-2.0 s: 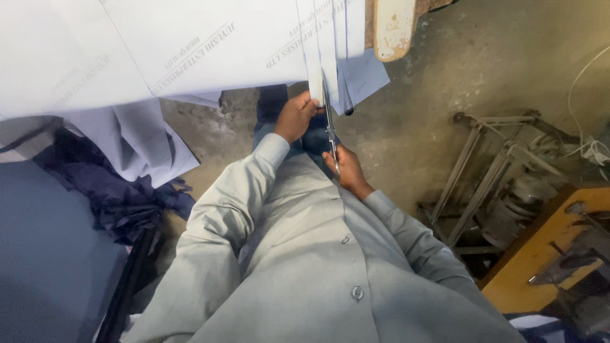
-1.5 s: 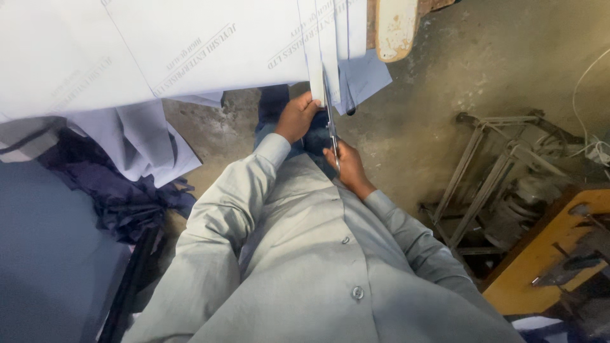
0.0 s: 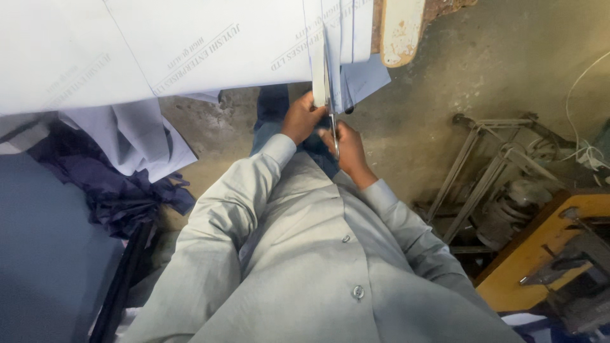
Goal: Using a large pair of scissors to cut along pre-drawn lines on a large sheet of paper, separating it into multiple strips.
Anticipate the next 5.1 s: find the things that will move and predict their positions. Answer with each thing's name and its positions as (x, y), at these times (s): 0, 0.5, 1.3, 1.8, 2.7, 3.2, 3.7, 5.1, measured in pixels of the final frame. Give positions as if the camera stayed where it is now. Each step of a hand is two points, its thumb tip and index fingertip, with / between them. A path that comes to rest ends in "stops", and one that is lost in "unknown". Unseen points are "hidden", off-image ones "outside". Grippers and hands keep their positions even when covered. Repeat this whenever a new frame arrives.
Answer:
large metal scissors: (330, 99) (327, 88) (327, 61) (323, 37) outside outside outside outside
large white printed paper sheet: (186, 48) (182, 46) (180, 41) (177, 37) (169, 29) (170, 25) (167, 21) (167, 29)
left hand: (331, 112)/(329, 101) (331, 113)/(330, 102) (332, 107)/(331, 108) (330, 114)/(328, 106) (329, 114)/(329, 103) (329, 114)/(327, 101) (328, 113)/(327, 100) (331, 23)/outside
right hand: (321, 135)/(331, 141) (317, 126)/(329, 133) (311, 96)/(326, 108) (308, 72)/(322, 88) (304, 30)/(324, 52) outside/(329, 19) outside outside

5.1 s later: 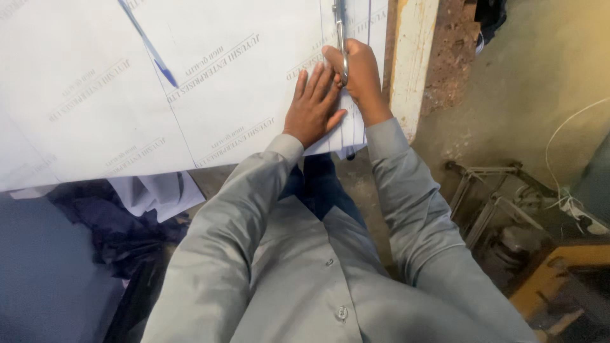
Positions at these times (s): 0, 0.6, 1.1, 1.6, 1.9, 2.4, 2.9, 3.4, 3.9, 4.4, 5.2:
large metal scissors: (340, 29) outside outside outside outside outside outside outside outside outside (340, 35)
left hand: (347, 114)/(341, 83) (347, 119)/(347, 94) (345, 121)/(347, 96) (347, 120)/(348, 94) (347, 120)/(348, 94) (347, 121)/(348, 96) (345, 122)/(348, 98) (345, 122)/(349, 97) (345, 123)/(349, 97) (346, 120)/(350, 95) (327, 116)/(329, 101)
right hand: (326, 53)/(342, 67) (320, 14)/(342, 33) outside outside outside outside outside outside outside outside (327, 51)/(346, 62)

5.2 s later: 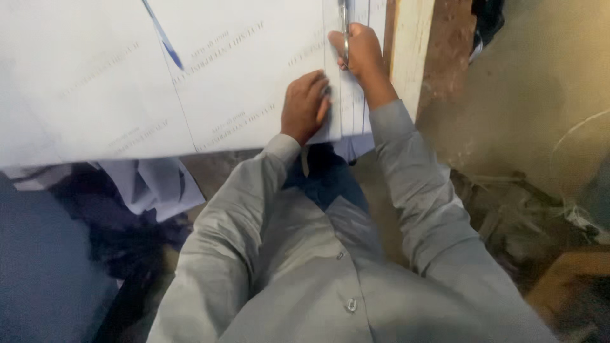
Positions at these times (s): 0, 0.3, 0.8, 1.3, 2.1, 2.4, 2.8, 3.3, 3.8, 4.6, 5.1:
large metal scissors: (344, 19) (355, 92) (375, 170) (363, 195) (331, 171) (331, 169) (331, 169) (330, 167) (331, 156) (332, 145) (330, 135)
large white printed paper sheet: (191, 76) (191, 76) (191, 76) (260, 154) (260, 153) (259, 150) (257, 148) (259, 145) (258, 140) (255, 133) (255, 126)
left hand: (330, 104)/(332, 87) (323, 155)/(321, 150) (310, 129)/(326, 125) (339, 156)/(330, 159) (326, 172)/(327, 167) (326, 175)/(327, 176) (325, 176)/(325, 175) (324, 177)/(326, 175) (322, 176)/(324, 173) (323, 172)/(322, 168) (328, 166)/(327, 162)
right hand: (331, 36)/(349, 47) (345, 125)/(354, 130) (373, 204)/(379, 206) (370, 232)/(373, 229) (321, 203)/(326, 200) (320, 201)/(326, 199) (319, 200)/(328, 201) (318, 199)/(328, 203) (319, 188)/(327, 191) (318, 176)/(329, 183) (316, 166)/(328, 174)

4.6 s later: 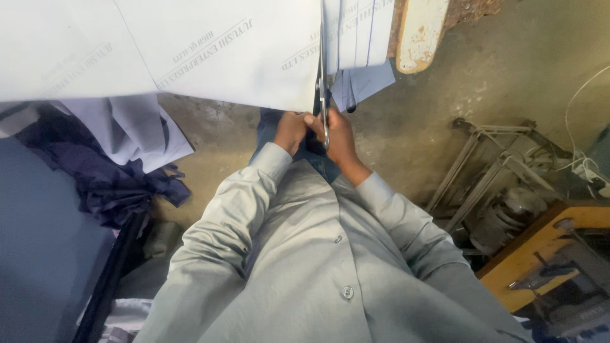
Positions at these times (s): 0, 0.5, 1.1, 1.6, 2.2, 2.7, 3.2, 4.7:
large metal scissors: (322, 82) (319, 69) (324, 40) (322, 38) (321, 18) (321, 16) outside outside
large white printed paper sheet: (195, 50) (188, 37) (169, 14) outside stops
left hand: (313, 116)/(313, 112) (319, 109)/(317, 104) (318, 115)/(320, 114) (306, 107)/(307, 112) (294, 34)/(293, 16) (329, 74)/(335, 32) (335, 79)/(340, 49) (326, 87)/(340, 53)
right hand: (306, 121)/(319, 129) (303, 109)/(317, 119) (308, 79)/(321, 93) (304, 78)/(321, 94) (304, 58)/(318, 73) (304, 59)/(318, 78) (304, 21)/(318, 46) outside

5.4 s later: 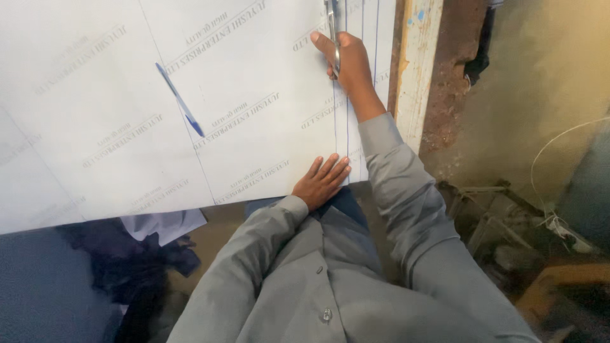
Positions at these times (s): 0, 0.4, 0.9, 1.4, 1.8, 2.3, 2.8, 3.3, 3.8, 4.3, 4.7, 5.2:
large metal scissors: (333, 25) outside outside outside outside outside outside (330, 52) (334, 108) (333, 149) (320, 204) (278, 231)
blue ballpoint pen: (180, 100) (180, 100) (180, 100) (180, 100) (180, 100) (180, 100) (180, 100) (180, 100) (183, 91) (285, 124) (285, 124) hidden
left hand: (344, 190)/(353, 173) (344, 191)/(353, 173) (342, 193)/(351, 174) (343, 191)/(350, 174) (343, 191)/(351, 174) (344, 191)/(352, 174) (344, 193)/(353, 173) (346, 194)/(350, 173) (211, 105)/(201, 104) (264, 127)/(256, 113) (229, 205)/(228, 198) (208, 196)/(226, 188)
right hand: (312, 40)/(337, 59) (311, 12)/(344, 32) outside outside outside outside outside (318, 93)/(331, 106) (326, 147)/(339, 153) (324, 181)/(334, 184) (311, 230)/(318, 231) (283, 265)/(288, 265)

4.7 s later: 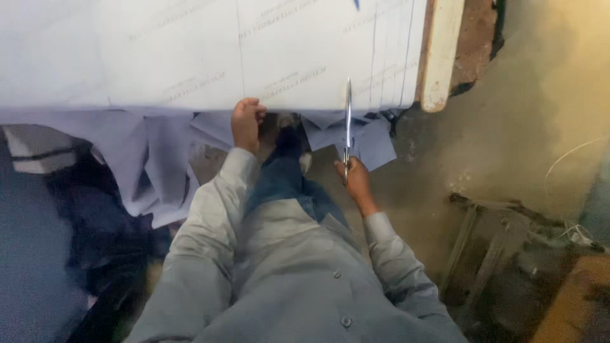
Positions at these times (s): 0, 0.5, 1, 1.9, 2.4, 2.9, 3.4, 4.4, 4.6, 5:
large metal scissors: (348, 138) (302, 159) (278, 171) (254, 142) (254, 137) (252, 112) (249, 82) (239, 17) (240, 7) outside
large white printed paper sheet: (214, 54) (214, 54) (235, 87) (246, 109) (245, 108) (245, 107) (246, 107) (245, 99) (245, 98) (245, 93)
left hand: (261, 110)/(260, 105) (238, 108)/(256, 106) (236, 105)/(253, 102) (239, 125)/(252, 126) (239, 126)/(259, 126) (243, 132)/(252, 131) (241, 128)/(252, 129) (242, 133)/(256, 127) (241, 132)/(255, 127) (242, 130)/(255, 134)
right hand: (335, 165)/(342, 172) (303, 197)/(307, 200) (279, 208)/(282, 210) (239, 170)/(251, 176) (238, 168)/(250, 178) (240, 143)/(250, 150) (234, 104)/(250, 122) (223, 3)/(236, 17) (233, 1)/(237, 3) outside

